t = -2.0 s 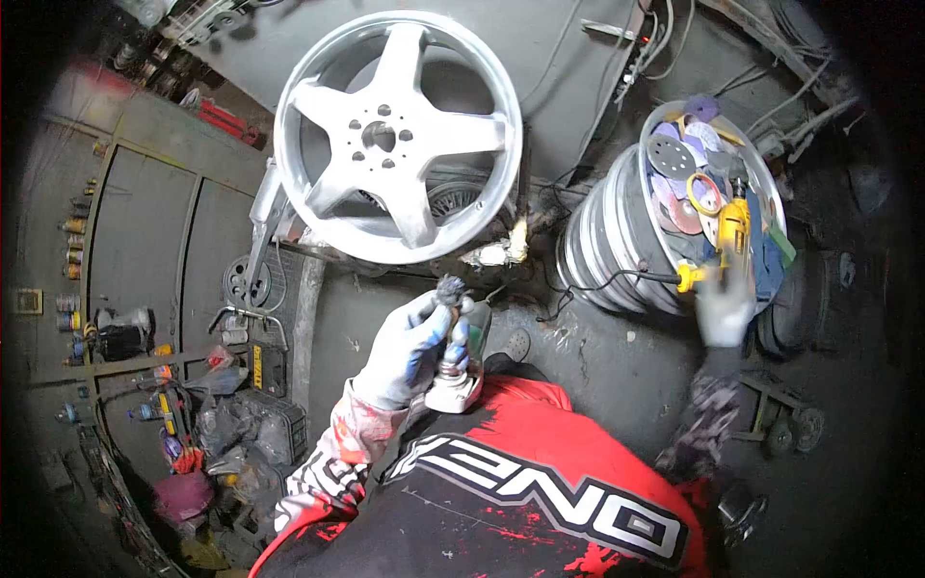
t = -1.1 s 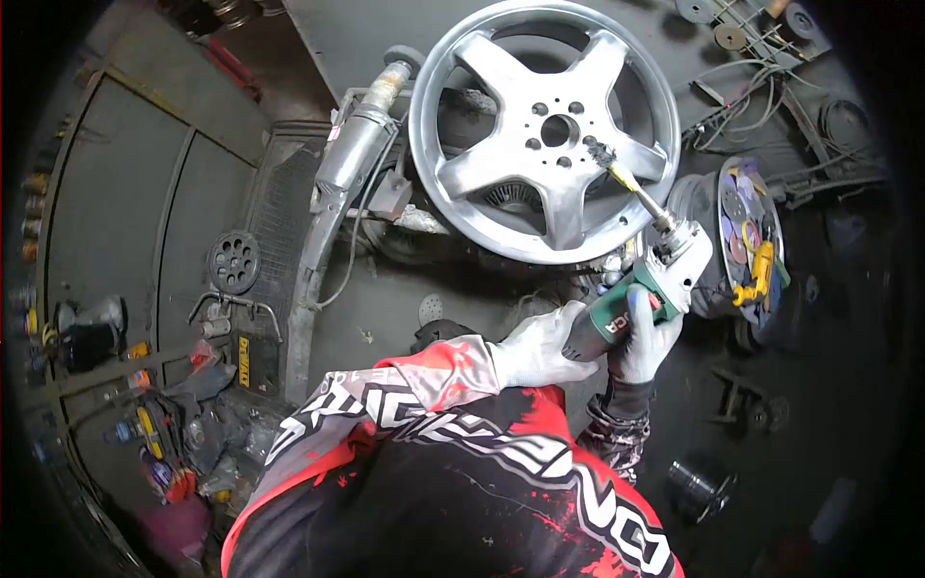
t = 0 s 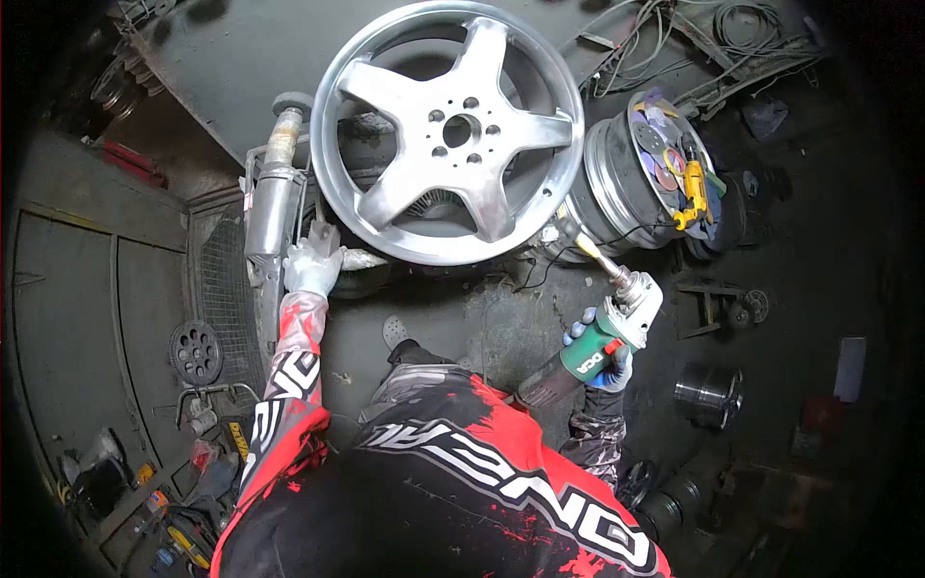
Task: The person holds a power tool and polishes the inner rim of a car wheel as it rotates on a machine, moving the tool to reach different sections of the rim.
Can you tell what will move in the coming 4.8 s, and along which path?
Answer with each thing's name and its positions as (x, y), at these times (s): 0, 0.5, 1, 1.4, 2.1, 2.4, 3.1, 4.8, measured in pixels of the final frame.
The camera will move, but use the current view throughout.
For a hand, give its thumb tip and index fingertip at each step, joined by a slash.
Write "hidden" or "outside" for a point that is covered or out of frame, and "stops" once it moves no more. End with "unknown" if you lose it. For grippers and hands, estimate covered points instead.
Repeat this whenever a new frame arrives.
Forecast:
green and silver angle grinder: (604, 338) (640, 373) (640, 417) (616, 427) (616, 435) (617, 436) (631, 421) (607, 384)
grey abrasive block: (324, 238) (486, 292) (580, 345) (572, 362) (572, 367) (572, 368) (575, 377) (363, 296)
left hand: (342, 249)/(303, 241) (507, 318)/(478, 263) (574, 364)/(581, 314) (570, 377)/(576, 332) (567, 378)/(579, 336) (563, 381)/(579, 338) (561, 391)/(593, 349) (377, 301)/(359, 282)
right hand: (628, 349)/(597, 305) (663, 387)/(627, 346) (614, 447)/(660, 391) (594, 452)/(639, 401) (595, 459)/(637, 407) (594, 460)/(639, 410) (610, 454)/(642, 395) (586, 408)/(623, 360)

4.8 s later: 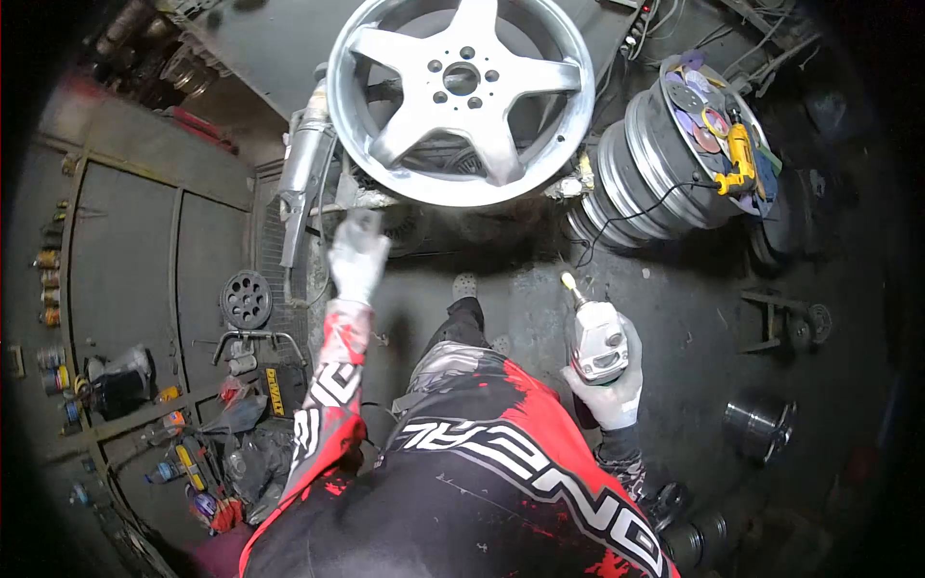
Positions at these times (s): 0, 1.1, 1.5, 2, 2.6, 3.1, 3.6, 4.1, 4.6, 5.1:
green and silver angle grinder: (598, 341) (537, 227) (541, 226) (561, 229) (569, 210) (568, 208) (574, 192) (596, 179) (585, 176) (613, 129)
grey abrasive block: (364, 225) (335, 185) stops
left hand: (376, 231)/(366, 215) (439, 212)/(444, 211) (516, 203)/(546, 204) (538, 209)/(563, 206) (543, 199)/(558, 192) (544, 205)/(550, 193) (546, 175)/(561, 168) (567, 156)/(580, 155) (562, 162)/(573, 159) (593, 129)/(593, 115)
right hand: (570, 367)/(622, 313) (529, 245)/(554, 201) (542, 245)/(549, 199) (562, 249)/(561, 203) (567, 231)/(566, 184) (563, 230)/(565, 182) (569, 215)/(572, 167) (584, 205)/(597, 164) (570, 194)/(585, 154) (592, 163)/(623, 123)

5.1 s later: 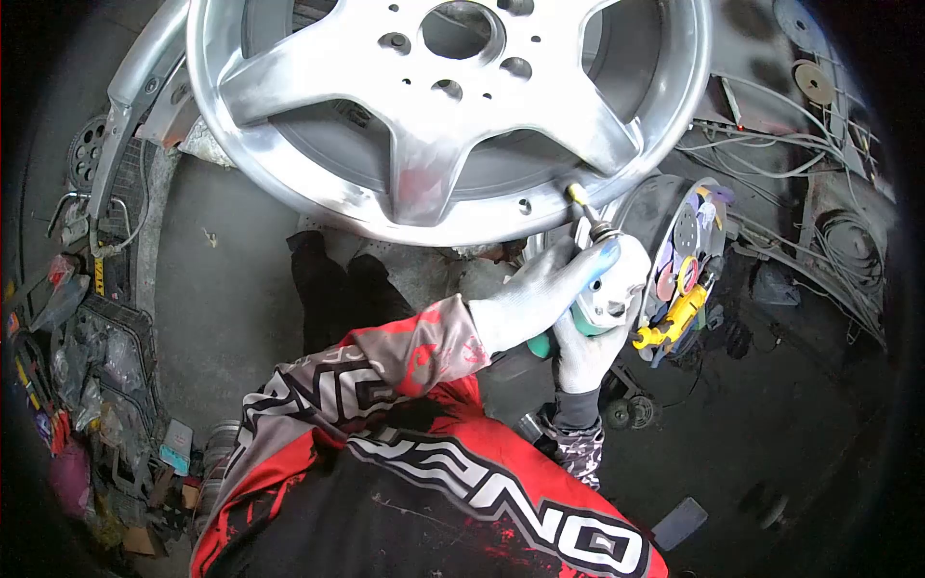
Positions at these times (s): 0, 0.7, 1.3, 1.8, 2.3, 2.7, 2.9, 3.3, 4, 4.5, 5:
green and silver angle grinder: (607, 286) (531, 303) (511, 307) (567, 295) (541, 300) (528, 307) (530, 306) (507, 311) (521, 305) (515, 305) (492, 312)
left hand: (588, 276)/(603, 242) (515, 274)/(539, 269) (487, 299)/(505, 275) (555, 272)/(563, 264) (531, 277)/(546, 268) (529, 283)/(544, 276) (525, 281)/(540, 275) (498, 292)/(514, 272) (504, 281)/(521, 270) (499, 283)/(518, 274) (483, 290)/(499, 279)
right hand: (547, 305)/(622, 266) (480, 320)/(561, 277) (464, 320)/(543, 281) (508, 310)/(581, 271) (488, 313)/(562, 276) (475, 318)/(552, 282) (473, 319)/(552, 283) (453, 324)/(532, 286) (466, 314)/(550, 283) (460, 314)/(536, 281) (440, 323)/(520, 284)

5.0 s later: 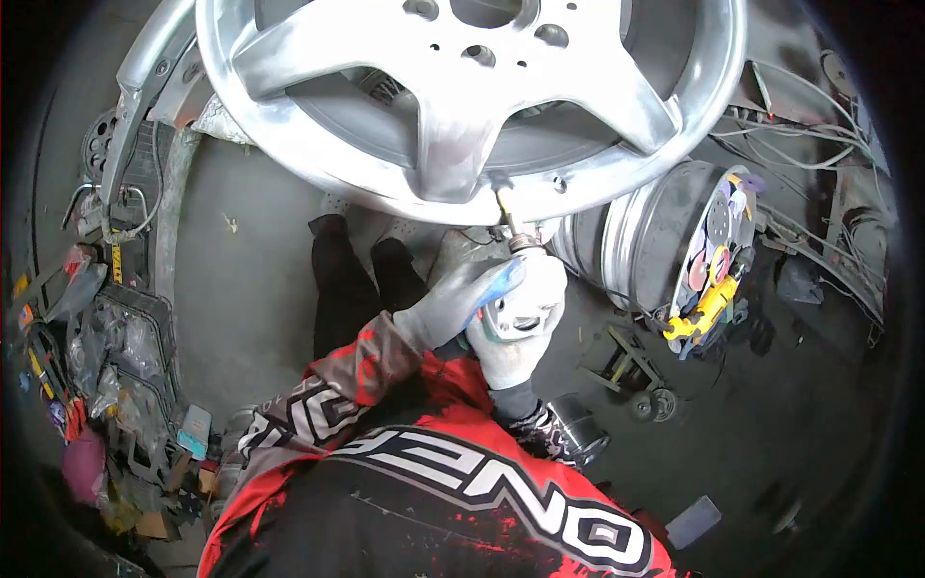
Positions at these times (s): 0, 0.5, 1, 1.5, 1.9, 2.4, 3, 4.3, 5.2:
green and silver angle grinder: (525, 296) (525, 297) (520, 301) (530, 302) (546, 294) (546, 297) (569, 291) (575, 277) (535, 308)
left hand: (516, 271)/(532, 261) (518, 268)/(542, 263) (512, 273)/(534, 271) (524, 282)/(537, 275) (555, 269)/(540, 277) (560, 269)/(528, 291) (580, 261)/(566, 273) (574, 253)/(586, 250) (546, 273)/(541, 293)
right hand: (469, 307)/(554, 267) (472, 309)/(557, 272) (461, 318)/(550, 279) (469, 313)/(555, 285) (481, 296)/(563, 280) (492, 300)/(553, 286) (508, 288)/(584, 283) (508, 272)/(595, 274) (465, 298)/(547, 294)

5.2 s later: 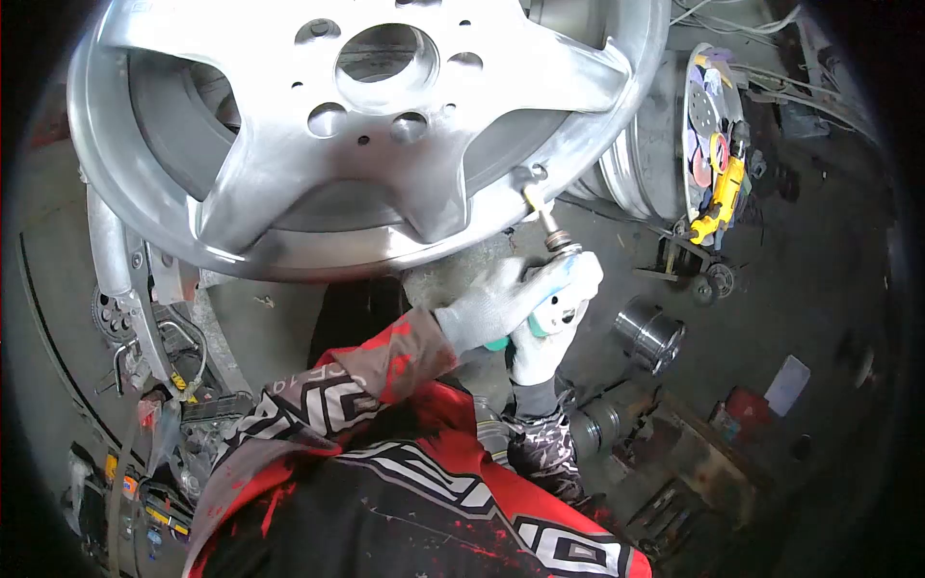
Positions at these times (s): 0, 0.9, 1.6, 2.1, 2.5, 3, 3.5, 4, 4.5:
green and silver angle grinder: (561, 295) (574, 295) (544, 308) (519, 329) (512, 324) (503, 332) (517, 304) (538, 289) (573, 267)
left hand: (557, 270)/(560, 279) (574, 281)/(566, 276) (549, 287)/(544, 277) (511, 309)/(508, 296) (508, 306)/(503, 294) (495, 313)/(497, 297) (506, 289)/(513, 278) (518, 280)/(535, 261) (553, 241)/(559, 241)
right hand: (500, 311)/(567, 269) (521, 309)/(568, 271) (499, 313)/(542, 280) (471, 328)/(511, 297) (457, 326)/(496, 293) (457, 332)/(488, 299) (469, 312)/(515, 276) (481, 308)/(548, 264) (516, 287)/(582, 245)

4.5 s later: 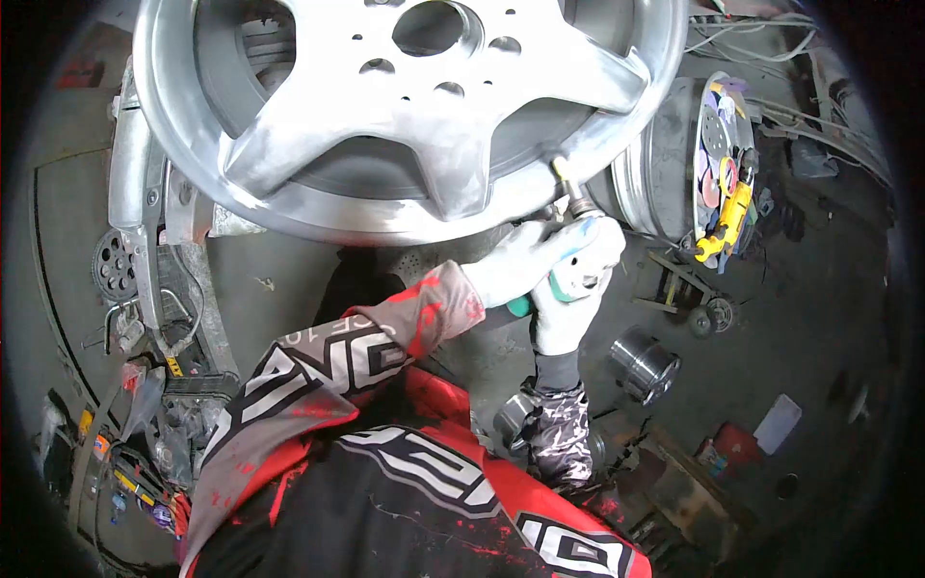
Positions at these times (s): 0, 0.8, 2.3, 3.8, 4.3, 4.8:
green and silver angle grinder: (584, 260) (645, 232) (672, 214) (638, 240) (643, 238) (631, 245)
left hand: (567, 231)/(572, 236) (645, 196)/(631, 215) (647, 195)/(658, 186) (622, 220)/(636, 206) (622, 224)/(632, 216) (614, 231)/(625, 219)
right hand: (527, 274)/(593, 241) (596, 244)/(650, 213) (622, 243)/(672, 190) (603, 268)/(640, 206) (600, 272)/(639, 210) (590, 275)/(631, 215)

